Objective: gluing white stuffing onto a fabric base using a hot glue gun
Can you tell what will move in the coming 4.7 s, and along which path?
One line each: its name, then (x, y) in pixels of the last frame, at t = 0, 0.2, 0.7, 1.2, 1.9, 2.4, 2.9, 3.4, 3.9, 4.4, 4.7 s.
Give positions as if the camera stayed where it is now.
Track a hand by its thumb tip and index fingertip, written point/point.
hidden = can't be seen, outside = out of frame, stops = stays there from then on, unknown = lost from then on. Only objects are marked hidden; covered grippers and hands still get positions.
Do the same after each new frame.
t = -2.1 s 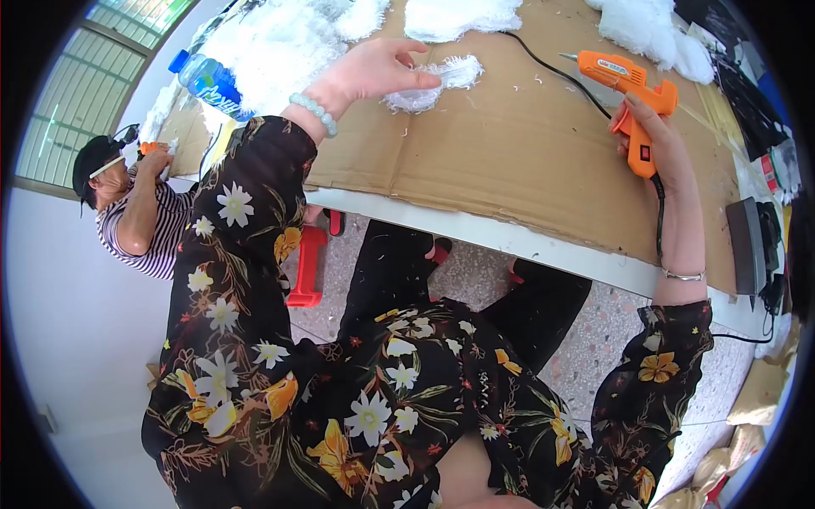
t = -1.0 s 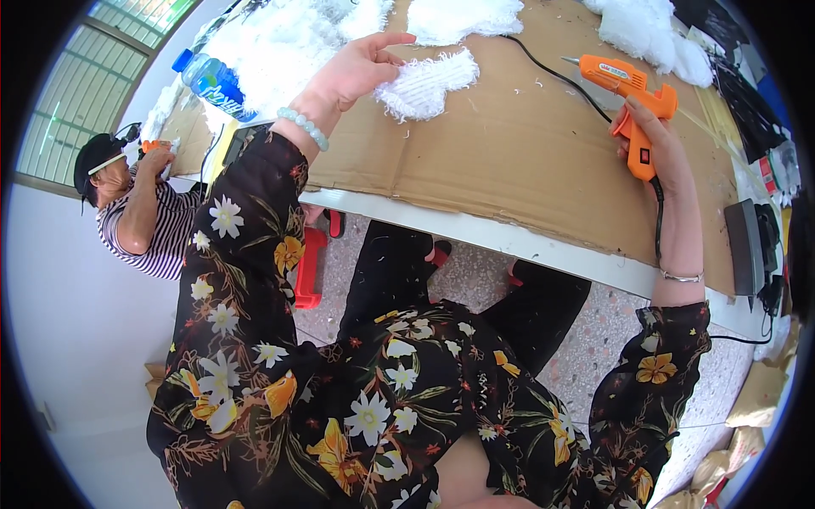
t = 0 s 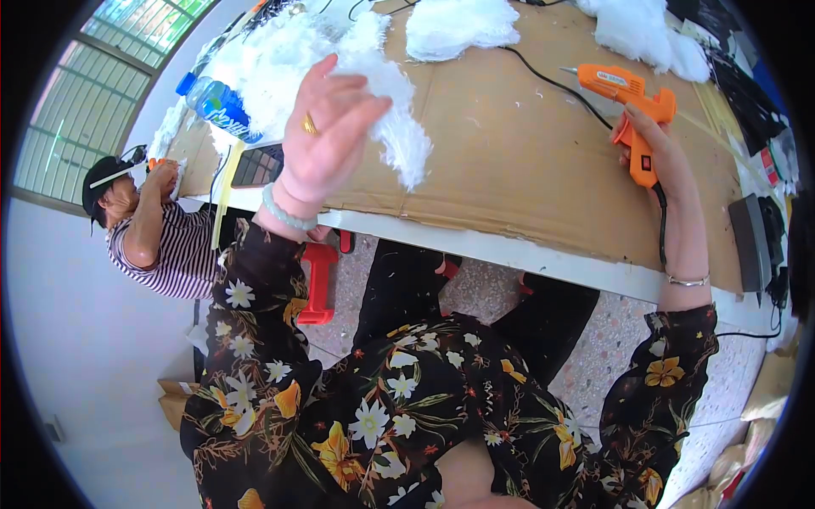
orange hot glue gun: (634, 101) (638, 99) (641, 103) (640, 106) (642, 96) (639, 97) (651, 101) stops
fluffy white fabric piece: (388, 115) (396, 121) (313, 11) hidden hidden hidden hidden hidden hidden hidden hidden
fluffy white fabric piece with ribbed back: hidden hidden hidden hidden hidden hidden hidden hidden hidden (459, 12) (436, 1)
left hand: (352, 104)/(378, 88) (368, 120)/(393, 111) (296, 6)/outside (341, 15)/(339, 6) (423, 112)/(437, 118) (445, 145)/(460, 127) (423, 57)/(429, 69) (480, 12)/outside (445, 1)/(445, 7) outside outside
right hand: (633, 102)/(625, 117) (633, 102)/(625, 117) (639, 106)/(631, 116) (643, 111)/(635, 128) (642, 99)/(631, 110) (635, 95)/(628, 106) (655, 111)/(635, 108) (659, 100)/(638, 105) (646, 100)/(631, 106) (660, 105)/(642, 107) (657, 104)/(639, 106)

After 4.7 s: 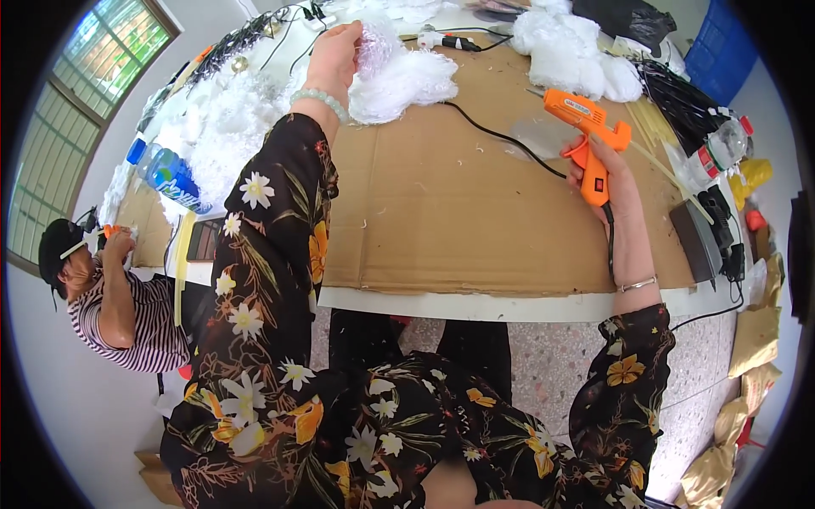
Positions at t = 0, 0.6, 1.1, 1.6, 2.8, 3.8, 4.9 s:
orange hot glue gun: (592, 127) (595, 133) (589, 129) (622, 124) (599, 119) (599, 124) (657, 127)
fluffy white fabric piece with ribbed back: (379, 51) (346, 108) (415, 179) (414, 191) (405, 184) (405, 184) (437, 180)
left hand: (358, 20)/(366, 23) (356, 72)/(355, 68) (374, 182)/(373, 169) (364, 208)/(374, 202) (372, 149)/(368, 137) (348, 123)/(344, 116) (449, 199)/(453, 183)
right hand: (595, 134)/(577, 138) (596, 139)/(580, 145) (591, 130)/(572, 139) (626, 133)/(605, 131) (603, 128)/(583, 127) (603, 132)/(582, 136) (659, 130)/(635, 121)

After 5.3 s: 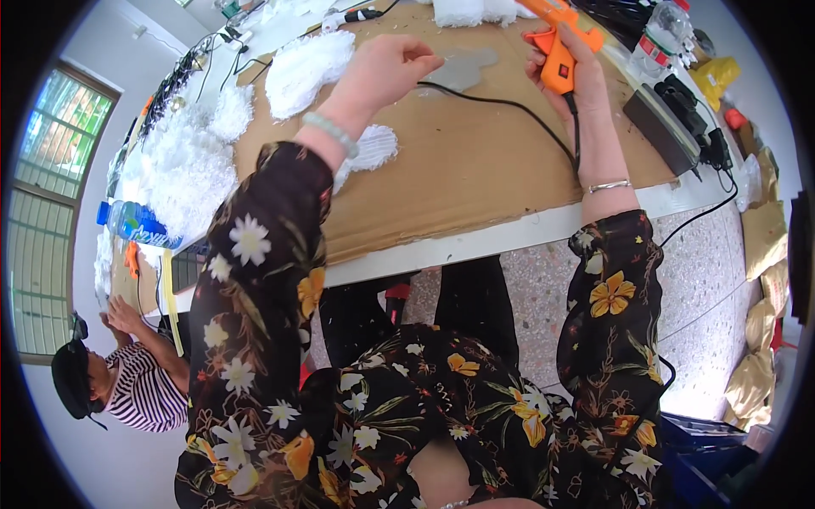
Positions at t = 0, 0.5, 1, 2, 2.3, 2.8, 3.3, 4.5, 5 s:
orange hot glue gun: (563, 23) (579, 33) (575, 33) (576, 40) (577, 34) (562, 38) (543, 34) (593, 46) (567, 24)
clear plastic cutout: hidden (463, 71) (475, 65) (497, 52) (504, 53) (496, 96) (484, 71) (459, 25) (477, 9)
stack of clear plastic cutouts: (458, 69) (463, 70) (475, 65) (497, 52) (505, 52) (495, 103) (484, 88) (463, 36) (468, 64)
left hand: (438, 62)/(422, 58) (456, 80)/(424, 75) (466, 46)/(452, 40) (467, 31)/(469, 37) (484, 35)/(481, 37) (521, 79)/(499, 73) (492, 43)/(494, 46) outside outside/(473, 6)
right hand: (564, 26)/(540, 30) (579, 33)/(559, 32) (572, 33)/(556, 36) (548, 39)/(553, 33) (544, 35)/(546, 25) (532, 43)/(537, 31) (508, 44)/(510, 29) (547, 40)/(564, 35) (541, 42)/(548, 44)

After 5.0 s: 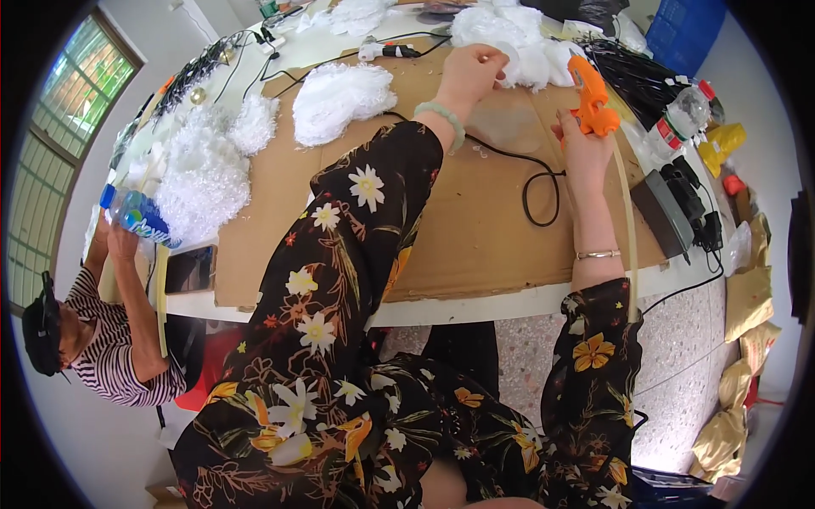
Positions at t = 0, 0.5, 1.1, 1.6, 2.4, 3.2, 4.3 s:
orange hot glue gun: (591, 99) (527, 131) (552, 152) (560, 152) (558, 159) stops
clear plastic cutout: (509, 70) (339, 109) (311, 127) (341, 124) (403, 124) (385, 133) (339, 157)
left hand: (508, 59)/(506, 65) (303, 73)/(319, 65) (278, 123)/(286, 112) (325, 145)/(325, 101) (364, 140)/(373, 127) (337, 134)/(347, 136) (283, 152)/(293, 136)
right hand: (562, 112)/(569, 114) (538, 155)/(546, 123) (565, 174)/(575, 150) (580, 169)/(595, 138) (445, 98)/(435, 97) (438, 101)/(429, 103) (428, 103)/(422, 113)

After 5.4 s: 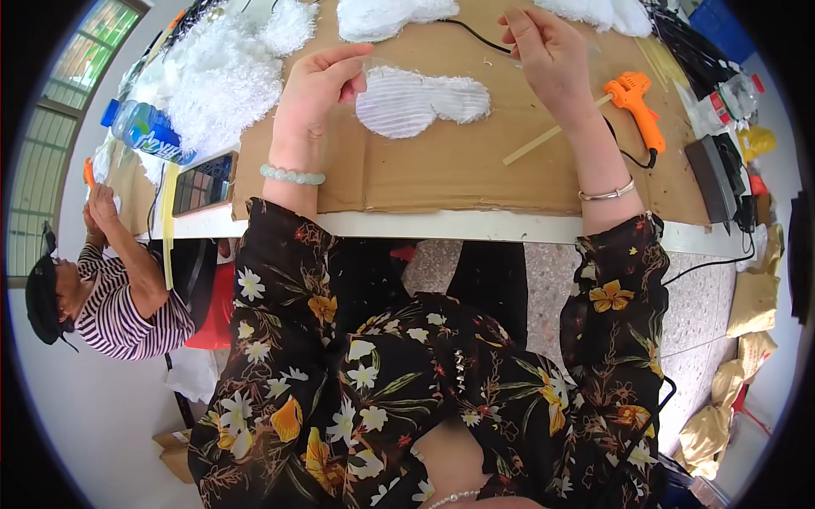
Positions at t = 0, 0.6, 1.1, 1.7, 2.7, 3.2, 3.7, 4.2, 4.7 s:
clear plastic cutout: (405, 79) (408, 91) (414, 86) (417, 84) (430, 90) (431, 93) (422, 93) stops
left hand: (359, 62)/(374, 53) (363, 71)/(376, 60) (362, 82)/(375, 61) (368, 88)/(379, 69) (372, 88)/(383, 70) (374, 86)/(385, 71) (375, 85)/(387, 68) (376, 83)/(386, 67) (373, 82)/(375, 71)
right hand: (512, 15)/(507, 26) (509, 18)/(510, 32) (472, 74)/(472, 61) (459, 73)/(468, 73) (509, 80)/(494, 78) (507, 90)/(490, 88) (480, 104)/(461, 93) stops

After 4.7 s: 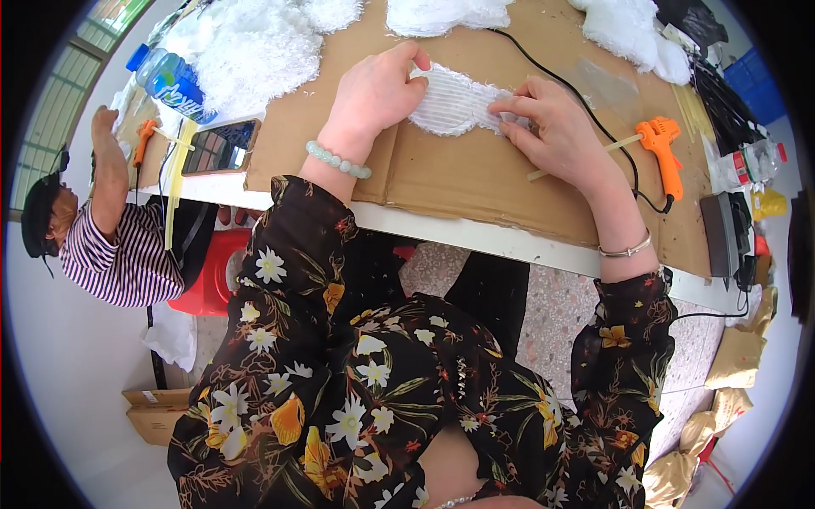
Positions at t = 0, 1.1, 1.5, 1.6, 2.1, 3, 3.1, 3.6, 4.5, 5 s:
left hand: (414, 77)/(418, 66) (433, 89)/(416, 78) (441, 95)/(413, 76) (441, 100)/(413, 79) (438, 102)/(415, 76) (442, 103)/(426, 73) (442, 103)/(427, 73) (442, 103)/(432, 70) (451, 98)/(449, 59) (444, 93)/(450, 61)
right hand: (514, 124)/(500, 110) (516, 125)/(504, 112) (516, 125)/(504, 112) (516, 127)/(505, 113) (511, 127)/(504, 114) (484, 85)/(465, 77) (478, 80)/(464, 75) (466, 76)/(464, 71) (466, 63)/(469, 72) (457, 64)/(461, 75)

